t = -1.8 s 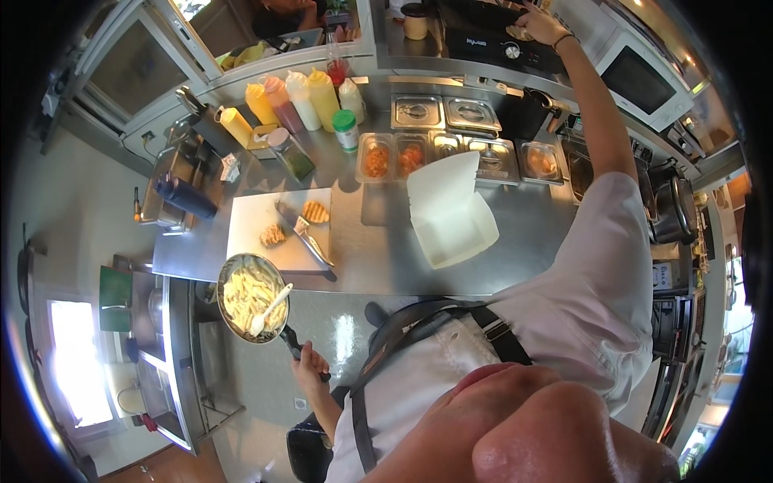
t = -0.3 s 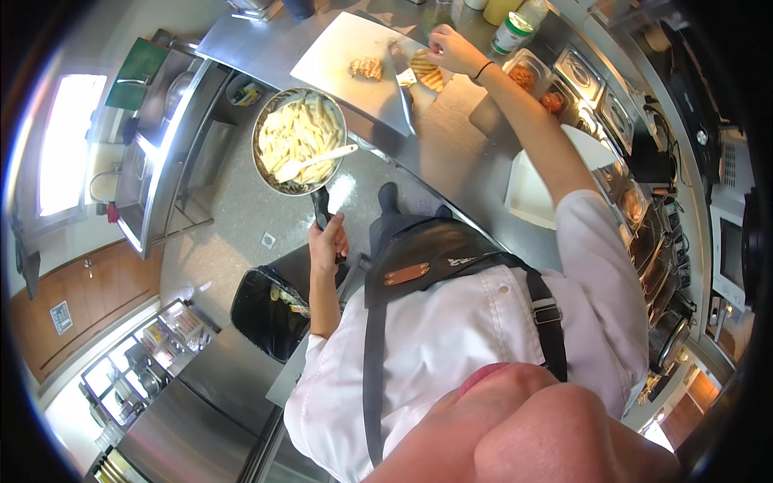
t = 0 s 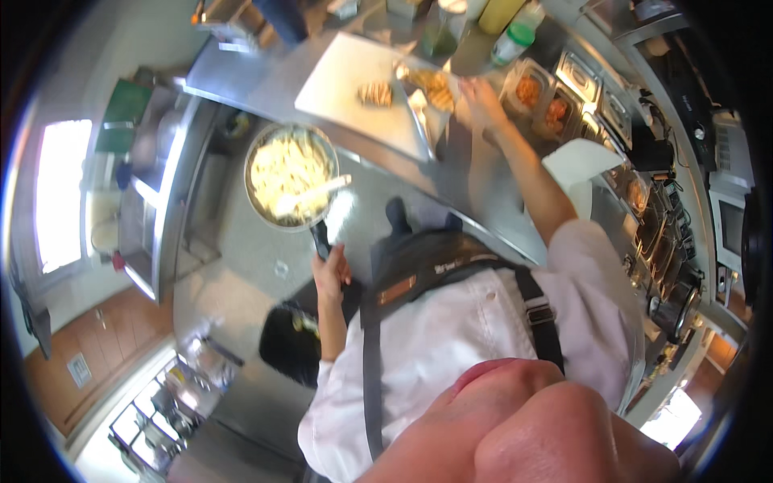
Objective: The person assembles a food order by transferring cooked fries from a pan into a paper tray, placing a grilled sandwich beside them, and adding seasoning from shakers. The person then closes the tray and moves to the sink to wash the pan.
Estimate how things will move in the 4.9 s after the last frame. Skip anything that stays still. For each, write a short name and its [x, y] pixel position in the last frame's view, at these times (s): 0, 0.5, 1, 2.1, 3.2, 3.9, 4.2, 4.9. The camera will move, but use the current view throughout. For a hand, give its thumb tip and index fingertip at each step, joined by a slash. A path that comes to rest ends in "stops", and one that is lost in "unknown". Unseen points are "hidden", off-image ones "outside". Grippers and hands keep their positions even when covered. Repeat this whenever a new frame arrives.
frying pan with black handle: [291, 176] [294, 113] [322, 107] [412, 107] [415, 138] [424, 139] [428, 139] [423, 135]
white spatula: [310, 194] [310, 194] [310, 194] [395, 128] [425, 180] [414, 148] [439, 150] [459, 158]
creamy penne pasta (fry-like pieces): [289, 169] [292, 107] [319, 99] [412, 102] [416, 139] [425, 133] [433, 135] [447, 132]
white paper takeout box: [570, 191] [564, 196] [520, 163] [492, 134] stops
left hand: [340, 245]/[337, 257] [325, 191]/[317, 199] [338, 192]/[329, 200] [372, 188]/[360, 195] [441, 226]/[435, 237] [455, 221]/[450, 232] [456, 221]/[452, 233] [459, 219]/[453, 217]
right hand: [461, 84]/[462, 89] [535, 178]/[540, 183] [478, 130]/[488, 127] [415, 154]/[433, 154] [471, 206]/[467, 194] [456, 173]/[453, 165] [477, 177]/[479, 174] [490, 180]/[489, 174]

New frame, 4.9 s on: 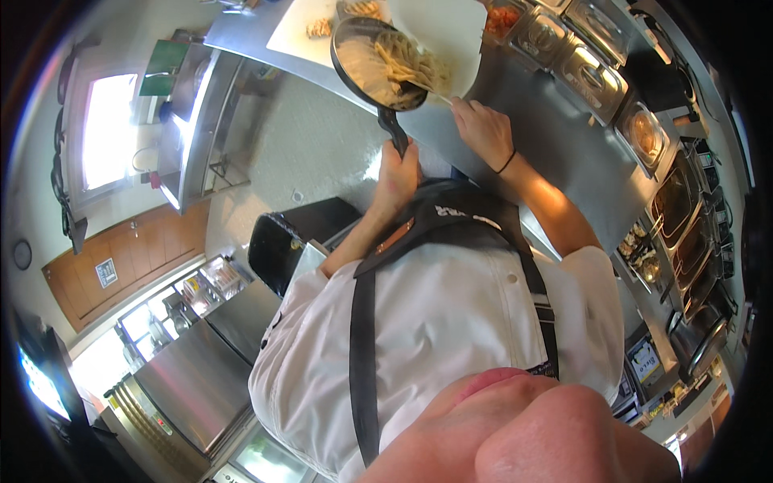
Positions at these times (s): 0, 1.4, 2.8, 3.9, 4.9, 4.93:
frying pan with black handle: [378, 64] [368, 58] [355, 67] [342, 78] [175, 101] [175, 101]
white spatula: [429, 89] [417, 90] [417, 77] [429, 71] [192, 102] [192, 102]
creamy penne pasta (fry-like pieces): [411, 63] [438, 73] stops
left hand: [414, 144]/[413, 144] [401, 157]/[396, 149] [383, 157]/[378, 153] [370, 157]/[371, 158] [229, 122]/[230, 125] [225, 121]/[226, 124]
right hand: [458, 111]/[458, 105] [442, 121]/[440, 109] [442, 92]/[445, 87] [451, 102]/[452, 94] [284, 92]/[286, 88] [284, 90]/[286, 87]

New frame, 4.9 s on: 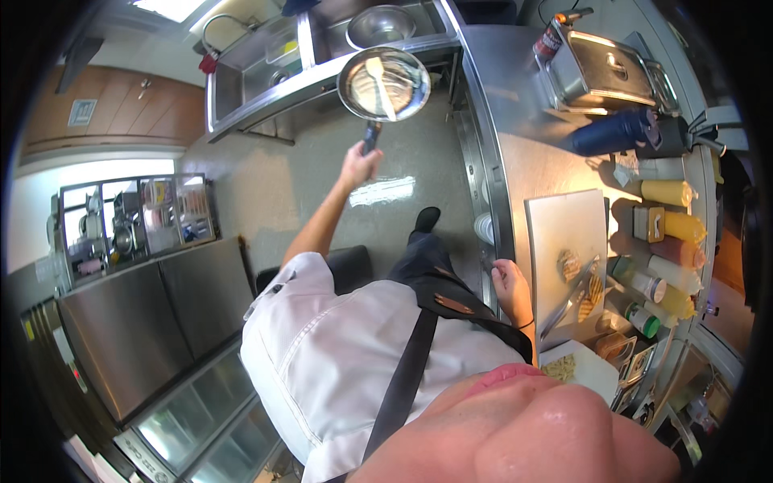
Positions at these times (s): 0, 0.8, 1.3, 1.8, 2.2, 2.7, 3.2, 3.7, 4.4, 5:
frying pan with black handle: [384, 85] [395, 21] [446, 56] hidden hidden hidden hidden hidden hidden hidden
chef's knife: [570, 298] [570, 298] [580, 285] [572, 291] [559, 286] [557, 298] [578, 298] stops
left hand: [385, 155]/[381, 155] [381, 41]/[374, 34] [546, 227]/[558, 223] [563, 264]/[568, 246] [563, 266]/[571, 248] [563, 270]/[566, 258] [559, 264]/[562, 255] [559, 264]/[562, 255] [560, 262]/[564, 256] [563, 251]/[571, 247]
right hand: [496, 272]/[498, 265] [504, 265]/[499, 275] [574, 300]/[579, 302] [557, 310]/[555, 310] [558, 296]/[554, 295] [551, 310]/[545, 311] [556, 302]/[564, 307] [548, 274]/[550, 278] [551, 278]/[547, 283] [555, 273]/[558, 276]

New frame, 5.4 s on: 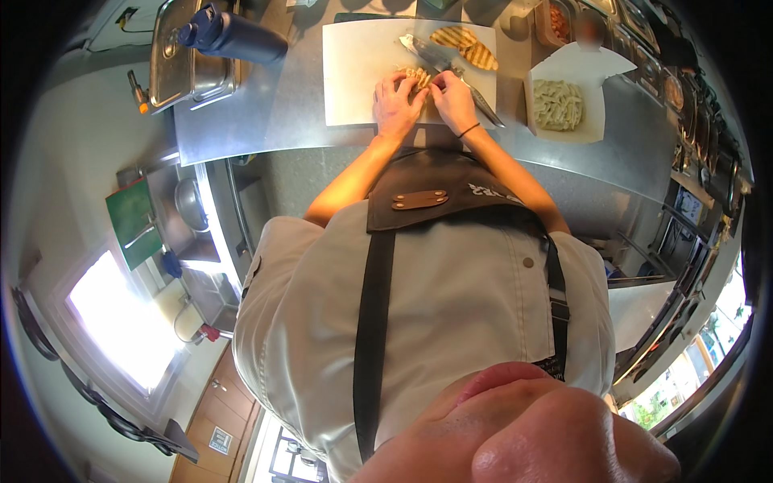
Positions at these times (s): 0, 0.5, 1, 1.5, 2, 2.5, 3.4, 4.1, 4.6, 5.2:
chef's knife: [447, 69] [456, 69] [451, 90] [585, 126] [625, 143] [422, 89] [410, 86] stops
sliced grilled chicken: [417, 80] [415, 78] [415, 83] [554, 105] [557, 110] stops
grilled bread slice: [453, 37] [453, 37] [453, 37] [453, 37] [453, 37] [453, 37] [485, 70] [546, 75] [546, 74] [547, 80]
grilled bread slice: [478, 56] [478, 56] [478, 56] [478, 56] [478, 56] [478, 56] [532, 101] [566, 84] [562, 81] [575, 89]
left hand: [424, 92]/[414, 83] [427, 89]/[415, 79] [426, 88]/[413, 82] [558, 113]/[550, 105] [558, 112]/[552, 107] [391, 71]/[380, 65] [482, 69]/[476, 55] [539, 73]/[539, 64] [538, 70]/[540, 64] [534, 75]/[524, 74]
right hand: [436, 85]/[440, 82] [485, 98]/[483, 87] [475, 104]/[477, 104] [593, 137]/[590, 138] [632, 162]/[628, 159] [453, 111]/[445, 99] [536, 115]/[539, 110] [574, 88]/[574, 84] [570, 82]/[571, 81] [582, 98]/[582, 93]

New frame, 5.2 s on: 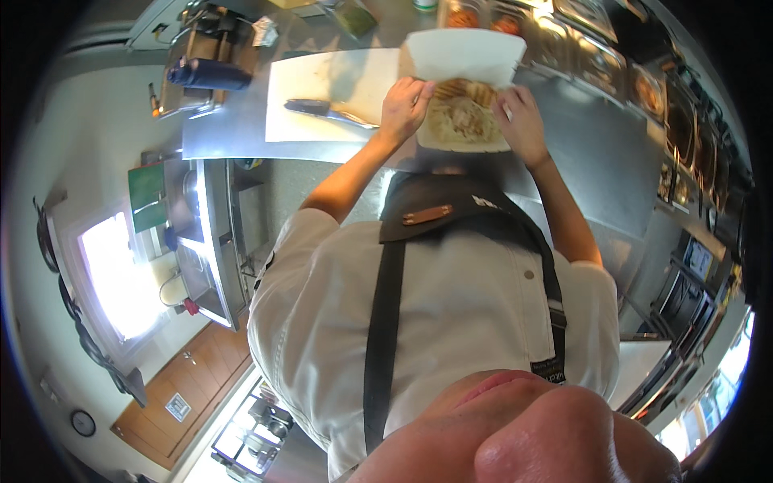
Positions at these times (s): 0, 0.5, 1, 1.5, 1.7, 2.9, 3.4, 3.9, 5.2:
white shaker with green lid: [424, 4] [424, 4] outside [386, 123] [429, 134] [500, 150] [482, 145] [389, 108] [421, 8]
clear jar of green herbs with white lid: [351, 16] [351, 16] [351, 16] [351, 16] [351, 16] [351, 16] [351, 16] [351, 16] [352, 127]
left hand: [427, 86]/[425, 88] [352, 21]/[315, 11] [329, 119]/[313, 92] [377, 140]/[383, 100] [398, 171]/[413, 113] [367, 120]/[380, 112] [369, 118]/[381, 110] [384, 141]/[394, 91] [341, 140]/[379, 102]
right hand: [496, 105]/[498, 99] [431, 26]/[441, 31] outside [367, 132]/[388, 99] [387, 145]/[441, 132] [472, 159]/[519, 155] [455, 156]/[502, 148] [362, 111]/[385, 79] [360, 93]/[369, 89]

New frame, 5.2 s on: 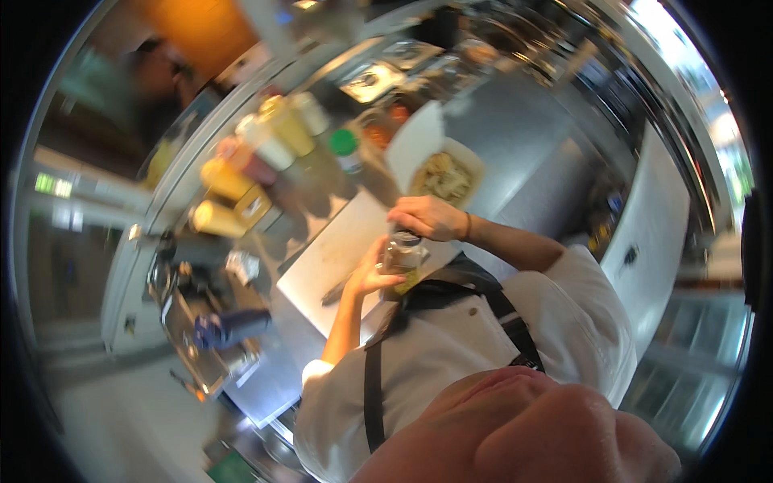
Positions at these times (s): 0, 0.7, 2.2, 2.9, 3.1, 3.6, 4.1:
clear jar of green herbs with white lid: [402, 260] [492, 206] [490, 195] [399, 233] [363, 233] [356, 250] [301, 191]
left hand: [400, 280]/[391, 235] [414, 229]/[410, 205] [382, 227]/[377, 215] [398, 235]/[348, 201] [339, 219]/[315, 206] [333, 235]/[311, 229] [320, 187]/[281, 184]
right hand: [397, 222]/[392, 220] [504, 230]/[517, 208] [496, 214]/[524, 194] [437, 226]/[410, 233] [392, 223]/[373, 235] [382, 230]/[368, 250] [391, 231]/[392, 236]

